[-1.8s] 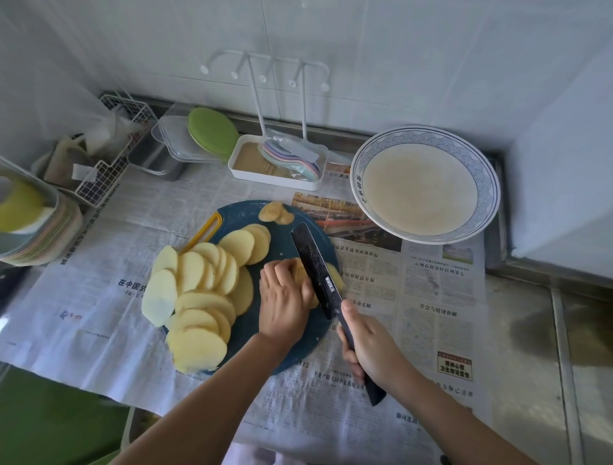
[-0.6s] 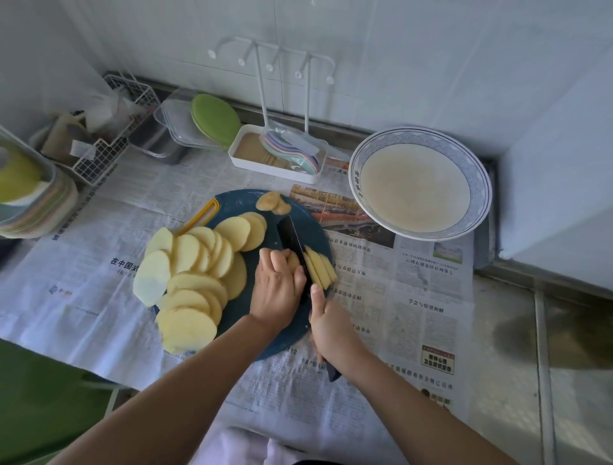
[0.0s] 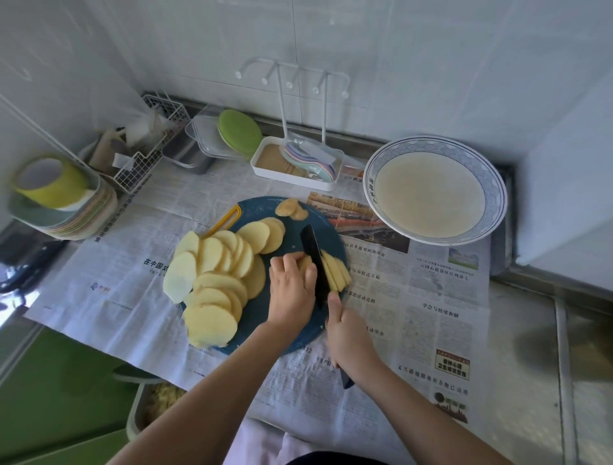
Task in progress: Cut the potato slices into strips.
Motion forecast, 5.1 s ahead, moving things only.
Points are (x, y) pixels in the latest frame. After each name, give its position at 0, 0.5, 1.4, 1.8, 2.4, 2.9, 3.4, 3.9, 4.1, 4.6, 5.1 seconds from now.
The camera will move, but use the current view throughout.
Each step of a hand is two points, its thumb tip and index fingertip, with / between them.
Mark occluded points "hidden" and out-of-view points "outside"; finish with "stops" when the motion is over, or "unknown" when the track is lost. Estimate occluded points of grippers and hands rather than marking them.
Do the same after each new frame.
black kitchen knife: (322, 285) (320, 284) (328, 280) (328, 278) (314, 278) (312, 278) (323, 287) (323, 285) (321, 286) (318, 288) (307, 284)
left hand: (310, 264)/(304, 258) (308, 271)/(302, 284) (310, 273)/(296, 284) (307, 273)/(296, 283) (308, 274)/(298, 284) (307, 273)/(295, 282) (308, 274)/(295, 280) (308, 274)/(296, 280) (308, 275)/(296, 280) (307, 275)/(294, 282) (307, 276)/(295, 286)
right hand: (328, 292)/(331, 332) (325, 292)/(327, 329) (336, 289)/(338, 330) (335, 286)/(336, 326) (319, 283)/(320, 320) (313, 288)/(313, 324) (331, 298)/(328, 340) (332, 297)/(332, 339) (330, 298)/(329, 339) (323, 302)/(320, 338) (312, 292)/(314, 329)

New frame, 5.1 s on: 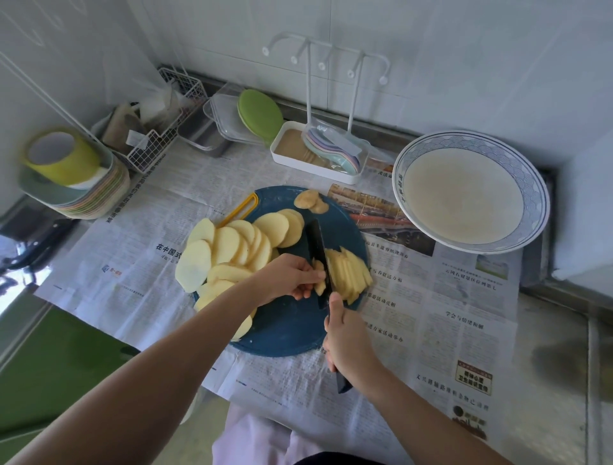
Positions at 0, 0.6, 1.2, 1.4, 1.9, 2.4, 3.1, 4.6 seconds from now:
black kitchen knife: (326, 283) (334, 300) (332, 285) (333, 284) (372, 267) (418, 278) (410, 288) (359, 295)
small stack of potato slices: (337, 274) (343, 275) (343, 271) (344, 271) (339, 277) (350, 266) (337, 265) (330, 276)
left hand: (325, 275)/(313, 284) (328, 272)/(314, 279) (326, 273)/(315, 281) (327, 272)/(317, 280) (330, 270)/(314, 277) (378, 267)/(307, 244) (353, 278)/(318, 237) (343, 288)/(316, 255)
right hand: (330, 292)/(331, 331) (343, 309)/(343, 352) (324, 303)/(332, 301) (327, 304)/(333, 282) (373, 285)/(379, 307) (416, 294)/(426, 318) (409, 304)/(411, 322) (380, 319)/(389, 344)

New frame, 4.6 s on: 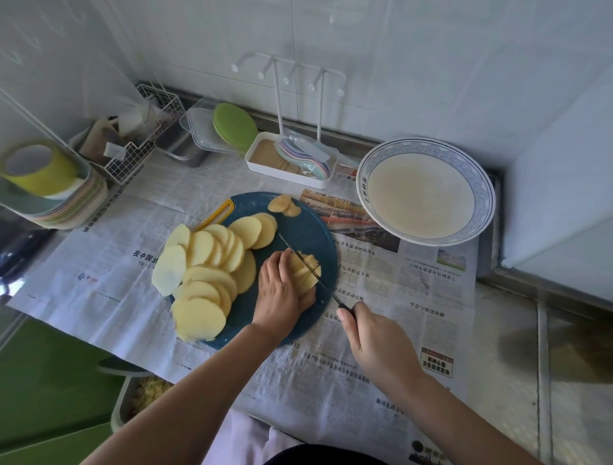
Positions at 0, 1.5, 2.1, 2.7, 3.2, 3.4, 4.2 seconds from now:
black kitchen knife: (324, 287) (313, 273) (329, 274) (321, 293) (318, 294) (317, 295) (316, 270)
left hand: (313, 285)/(288, 255) (317, 286)/(287, 258) (308, 270)/(281, 249) (299, 273)/(278, 253) (296, 273)/(279, 258) (293, 275)/(280, 265) (297, 269)/(281, 258)
right hand: (341, 306)/(353, 332) (320, 288)/(332, 308) (342, 293)/(351, 322) (335, 322)/(341, 334) (331, 322)/(338, 333) (330, 322)/(337, 333) (324, 286)/(330, 315)

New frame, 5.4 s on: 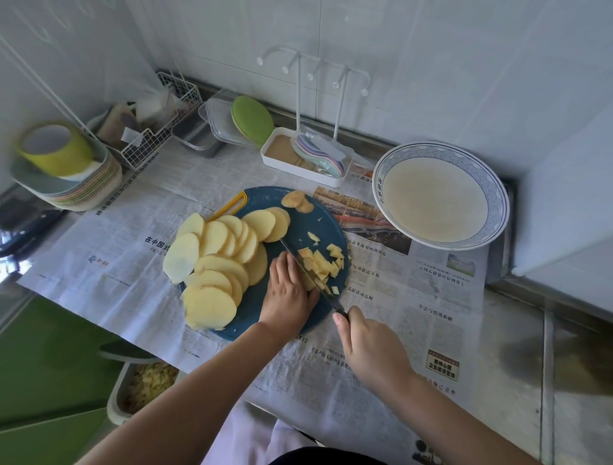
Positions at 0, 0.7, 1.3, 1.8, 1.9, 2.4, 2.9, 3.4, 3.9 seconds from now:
black kitchen knife: (322, 291) (314, 294) (316, 276) (326, 271) (323, 275) (316, 291) (312, 299) (311, 295) (308, 281)
left hand: (316, 308)/(287, 269) (316, 284)/(286, 248) (316, 280)/(292, 248) (317, 283)/(285, 256) (314, 283)/(284, 260) (309, 284)/(283, 268) (306, 282)/(284, 258) stops
right hand: (336, 318)/(345, 328) (322, 313)/(336, 323) (320, 289)/(332, 305) (338, 289)/(344, 319) (337, 300)/(344, 325) (342, 323)/(343, 330) (334, 327)/(335, 334) (320, 316)/(334, 325) (317, 300)/(328, 320)

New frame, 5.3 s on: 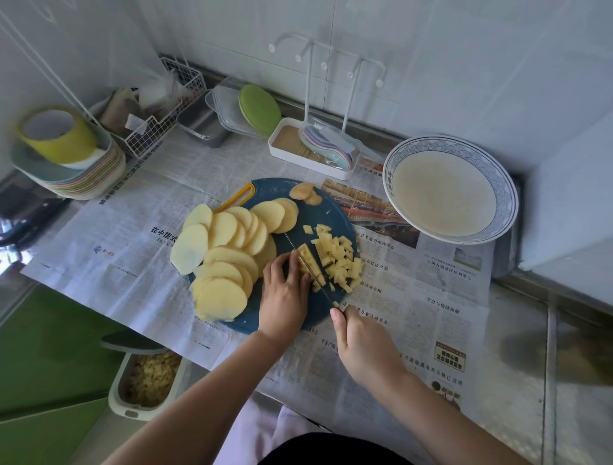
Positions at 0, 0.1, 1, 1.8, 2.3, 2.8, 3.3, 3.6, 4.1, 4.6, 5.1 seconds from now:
black kitchen knife: (320, 288) (320, 287) (316, 277) (313, 284) (312, 284) (311, 282) (319, 282) (323, 280) (313, 288) (305, 288) (304, 285)
left hand: (303, 274)/(291, 260) (304, 273)/(291, 259) (301, 273)/(291, 260) (293, 269)/(286, 262) (294, 270)/(284, 264) (293, 271)/(284, 265) (287, 271)/(284, 262) (290, 275)/(285, 261) (276, 272)/(277, 277) (277, 272)/(281, 283) (283, 274)/(284, 283)
right hand: (334, 312)/(340, 327) (331, 307)/(338, 326) (323, 291)/(329, 320) (325, 305)/(334, 344) (322, 305)/(322, 331) (320, 300)/(327, 334) (329, 293)/(330, 331) (333, 294)/(334, 333) (323, 303)/(327, 346) (315, 306)/(324, 344) (316, 307)/(320, 339)

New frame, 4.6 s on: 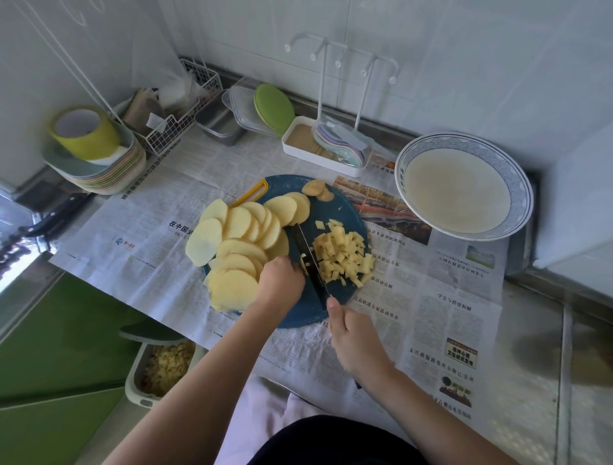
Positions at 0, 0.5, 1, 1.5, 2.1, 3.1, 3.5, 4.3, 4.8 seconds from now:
black kitchen knife: (317, 281) (316, 278) (313, 273) (339, 274) (363, 259) (428, 257) stops
small stack of potato slices: (339, 255) (339, 255) (339, 255) (339, 255) (345, 257) (338, 249) (327, 245) (325, 266) (324, 267)
left hand: (289, 266)/(293, 277) (295, 268)/(296, 277) (293, 269)/(297, 273) (303, 252)/(299, 230) (314, 271)/(336, 217) (375, 278)/(384, 246) (353, 272)/(359, 268) (380, 262)/(378, 245) (367, 240)/(364, 237)
right hand: (327, 299)/(335, 335) (327, 300)/(331, 331) (325, 288)/(323, 318) (352, 281)/(345, 320) (360, 265)/(374, 286) (431, 273)/(455, 306) (433, 273)/(453, 310) stops

